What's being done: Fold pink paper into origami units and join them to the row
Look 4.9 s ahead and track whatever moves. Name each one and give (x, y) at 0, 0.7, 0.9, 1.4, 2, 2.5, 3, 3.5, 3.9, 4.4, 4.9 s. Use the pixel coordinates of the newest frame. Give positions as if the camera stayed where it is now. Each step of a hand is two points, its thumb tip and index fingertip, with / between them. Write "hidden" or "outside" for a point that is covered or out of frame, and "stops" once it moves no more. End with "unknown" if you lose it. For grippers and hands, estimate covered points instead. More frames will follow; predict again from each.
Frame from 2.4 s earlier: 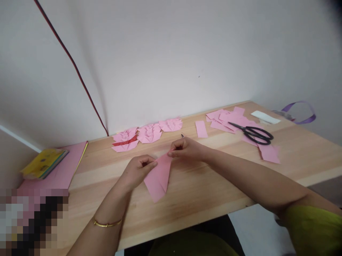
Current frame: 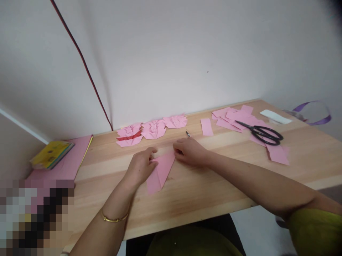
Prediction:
folded pink paper sheet: (161, 171) (166, 172) (168, 171) (166, 167) (165, 169) (165, 167) (164, 167) (162, 168) (163, 168) (162, 169) (168, 176)
left hand: (155, 162)/(157, 151) (169, 175)/(170, 165) (167, 169)/(170, 164) (167, 172)/(175, 164) (165, 188)/(171, 172) (167, 193)/(170, 171) (165, 191)/(170, 172) (164, 189)/(169, 171) (164, 189)/(167, 171) (175, 191)/(164, 165) (173, 201)/(165, 185)
right hand: (178, 152)/(180, 154) (177, 152)/(174, 156) (176, 153)/(174, 156) (177, 156)/(176, 157) (173, 167)/(174, 158) (176, 157)/(175, 155) (172, 163)/(172, 151) (173, 157)/(173, 152) (173, 155)/(174, 152) (169, 165)/(164, 165) (171, 170)/(164, 167)

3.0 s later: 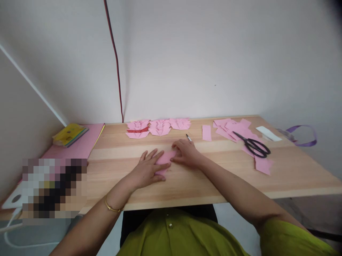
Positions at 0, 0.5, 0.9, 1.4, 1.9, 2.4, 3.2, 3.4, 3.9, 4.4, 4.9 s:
folded pink paper sheet: (165, 160) (164, 161) (164, 161) (164, 161) (168, 167) (169, 169) (169, 170) (170, 167) (163, 164) (168, 165) (168, 179)
left hand: (164, 179)/(170, 165) (163, 178)/(169, 164) (163, 177)/(167, 164) (173, 180)/(165, 158) (170, 186)/(165, 174) (160, 164)/(161, 154) (162, 175)/(163, 162) (163, 178)/(162, 163) (170, 186)/(162, 168) (181, 202)/(168, 175) (173, 201)/(169, 182)
right hand: (173, 158)/(174, 148) (174, 153)/(175, 149) (174, 152)/(175, 149) (170, 159)/(166, 158) (171, 163)/(165, 160) (171, 163)/(165, 160) (171, 163)/(165, 160) (173, 156)/(169, 156) (170, 164)/(166, 164) (170, 162)/(164, 159) (168, 170)/(159, 171)

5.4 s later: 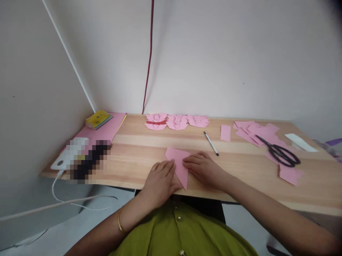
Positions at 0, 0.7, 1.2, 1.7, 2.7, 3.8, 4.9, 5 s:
folded pink paper sheet: (180, 164) (179, 169) (185, 164) (182, 149) (181, 156) stops
left hand: (180, 185)/(177, 165) (170, 160)/(168, 159) (175, 158)/(169, 148) (169, 154)/(165, 141) (170, 159)/(170, 163) (171, 155)/(166, 160) stops
right hand: (190, 168)/(183, 166) (191, 176)/(183, 172) (192, 167)/(192, 151) (196, 149)/(192, 149) (188, 162)/(193, 166) (189, 160)/(193, 164) stops

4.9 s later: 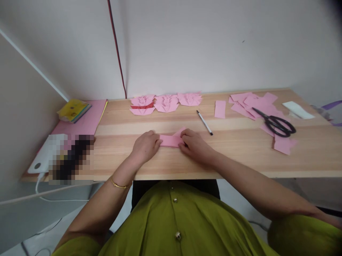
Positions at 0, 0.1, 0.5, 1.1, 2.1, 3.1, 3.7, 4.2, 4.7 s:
left hand: (161, 140)/(158, 145) (161, 141)/(157, 146) (160, 142)/(157, 146) (160, 142)/(156, 147) (162, 151)/(168, 147) (154, 151)/(162, 146) stops
right hand: (180, 144)/(183, 147) (180, 144)/(183, 147) (180, 144)/(184, 148) (180, 144)/(184, 147) (183, 144)/(176, 139) (196, 149)/(188, 150) (190, 151)/(182, 151) (190, 149)/(183, 147) (194, 150)/(187, 150)

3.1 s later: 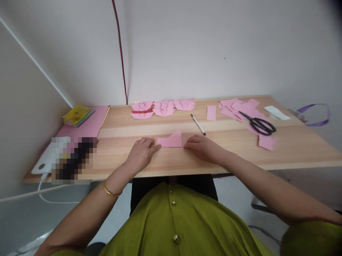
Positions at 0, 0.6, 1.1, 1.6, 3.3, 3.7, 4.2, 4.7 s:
black scissors: (258, 124) (258, 124) (258, 124) (258, 124) (255, 120) (260, 116) (224, 114) (213, 112)
white pen with black tip: (198, 124) (198, 124) (198, 124) (198, 124) (198, 124) (198, 124) (198, 124) (206, 121)
left hand: (153, 150)/(161, 146) (153, 150)/(160, 146) (152, 149)/(160, 146) (152, 148)/(161, 146) (165, 160)/(164, 147) stops
right hand: (191, 147)/(184, 149) (186, 150)/(178, 150) (186, 147)/(179, 146) (189, 148)/(183, 149) (248, 121)/(254, 123) (256, 118)/(265, 118) (223, 110)/(222, 114) (213, 110)/(212, 113)

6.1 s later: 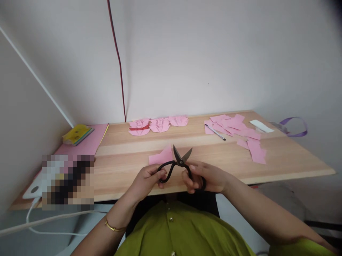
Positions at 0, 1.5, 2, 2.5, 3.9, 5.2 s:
folded pink paper sheet: (162, 156) (162, 156) (162, 156) (162, 156) (160, 158) (155, 162)
black scissors: (181, 167) (180, 149) (178, 149) (176, 150) (169, 158) (166, 163)
left hand: (167, 172)/(164, 178) (164, 164)/(159, 157) (163, 164)/(159, 155) (163, 164)/(159, 157) (156, 160)/(161, 157) (155, 165)/(157, 158)
right hand: (190, 166)/(180, 166) (186, 156)/(180, 151) (184, 156)/(180, 152) (182, 157)/(178, 153) (176, 168)/(172, 165) (173, 172)/(169, 169)

